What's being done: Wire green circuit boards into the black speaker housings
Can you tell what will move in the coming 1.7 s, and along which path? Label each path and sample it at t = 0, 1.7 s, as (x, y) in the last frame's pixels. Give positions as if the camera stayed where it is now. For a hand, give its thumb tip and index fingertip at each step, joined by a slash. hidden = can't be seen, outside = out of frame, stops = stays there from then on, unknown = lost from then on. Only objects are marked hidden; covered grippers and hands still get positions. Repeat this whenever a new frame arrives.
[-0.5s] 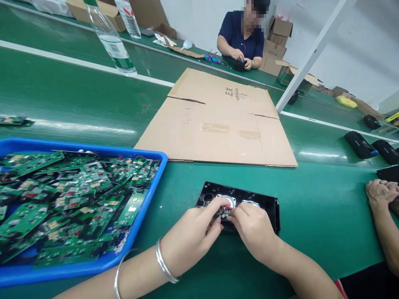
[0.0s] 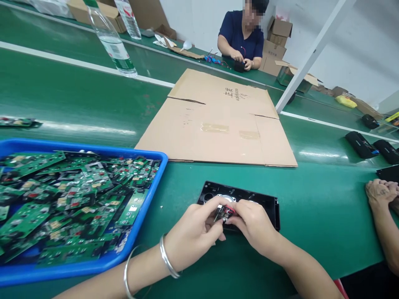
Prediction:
black speaker housing: (240, 208) (329, 185)
left hand: (221, 222)/(235, 209) (169, 162)/(178, 156)
right hand: (226, 217)/(226, 214) (304, 167)/(308, 159)

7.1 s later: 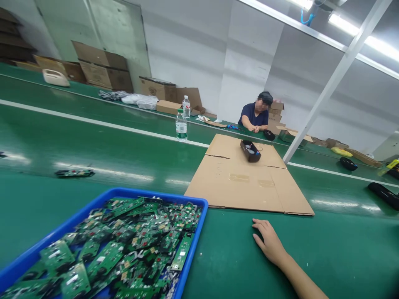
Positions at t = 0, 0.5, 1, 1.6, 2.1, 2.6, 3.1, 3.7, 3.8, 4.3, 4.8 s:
black speaker housing: (250, 150) (245, 164) (241, 187) (261, 231) (269, 247) (269, 247) (269, 247) (269, 247) (269, 247) (269, 247) (264, 246)
green circuit board: hidden hidden hidden hidden (213, 215) (220, 205) (228, 207) (232, 218) (233, 217) (235, 215) (245, 257)
right hand: (255, 232)/(252, 228) (254, 180)/(253, 173) (257, 187)/(246, 183) (250, 241)/(256, 238) (219, 239)/(217, 230) (233, 223)/(230, 233) (239, 219)/(237, 226) (242, 218)/(239, 233) (242, 217)/(238, 230) (242, 215)/(236, 222) (284, 244)/(268, 243)

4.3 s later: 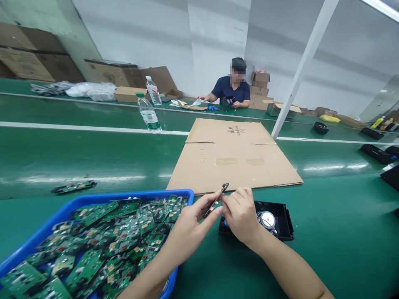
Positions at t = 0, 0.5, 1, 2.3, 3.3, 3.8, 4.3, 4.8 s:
green circuit board: (216, 200) (229, 239) (246, 216) (243, 213) (244, 214) (240, 212) (236, 207) (239, 211)
left hand: (220, 205)/(223, 195) (235, 245)/(237, 227) (252, 215)/(246, 210) (242, 214)/(245, 210) (243, 215)/(248, 213) (237, 212)/(241, 209) (234, 210)/(235, 202) (240, 212)/(240, 204)
right hand: (223, 199)/(220, 206) (273, 215)/(259, 217) (258, 209)/(253, 210) (251, 215)/(252, 227) (249, 216)/(244, 216) (245, 219)/(242, 207) (253, 213)/(251, 218) (251, 213)/(252, 221)

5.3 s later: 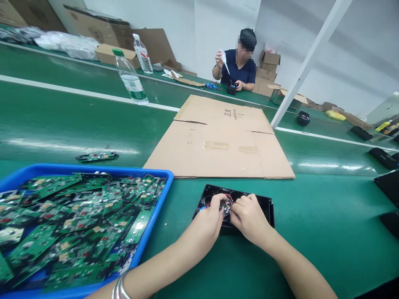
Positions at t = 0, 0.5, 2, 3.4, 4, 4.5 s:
black speaker housing: (236, 210) (236, 210) hidden (345, 230) stops
black speaker housing: (231, 90) (231, 90) (231, 90) (225, 157) (235, 205) (240, 206)
green circuit board: hidden hidden (123, 146) (179, 178) (180, 179) (174, 183)
left hand: (222, 208)/(228, 200) (224, 208)/(230, 203) (129, 146)/(122, 151) (189, 184)/(179, 181) (188, 193)/(183, 178) (181, 182)/(185, 182)

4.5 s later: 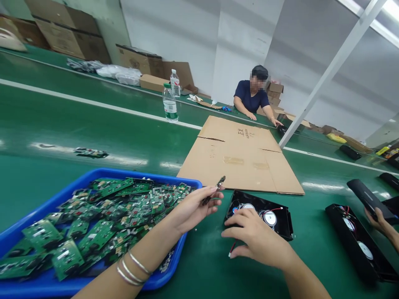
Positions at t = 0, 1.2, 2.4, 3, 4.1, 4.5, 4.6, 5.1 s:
green circuit board: (214, 190) (234, 201) (227, 227) (251, 208) (249, 213) (251, 212) (251, 212) (247, 206)
left hand: (219, 189)/(221, 190) (235, 203)/(232, 198) (237, 223)/(233, 214) (258, 212)/(255, 205) (255, 211)/(255, 208) (254, 209)/(257, 209) (254, 209)/(258, 209) (253, 207)/(250, 202)
right hand: (229, 249)/(223, 239) (240, 210)/(234, 215) (265, 214)/(258, 214) (260, 213)/(258, 212) (257, 213)/(255, 222) (256, 212)/(251, 207) (256, 211)/(251, 209) (272, 212)/(269, 206)

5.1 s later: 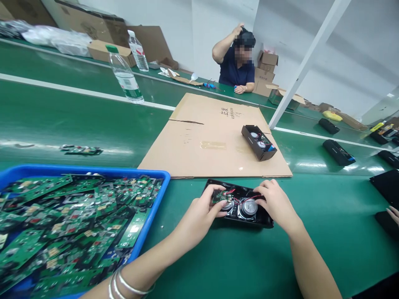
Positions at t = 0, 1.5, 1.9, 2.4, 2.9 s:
green circuit board: (221, 199) (224, 202) (228, 203) (231, 206) (232, 209)
left hand: (227, 199)/(226, 192) (226, 204)/(227, 196) (226, 207)/(232, 199) (228, 210)/(236, 206) (228, 213)/(237, 211)
right hand: (255, 200)/(252, 194) (235, 204)/(237, 213) (236, 206)/(235, 217) (235, 210)/(233, 201) (235, 210)/(230, 204)

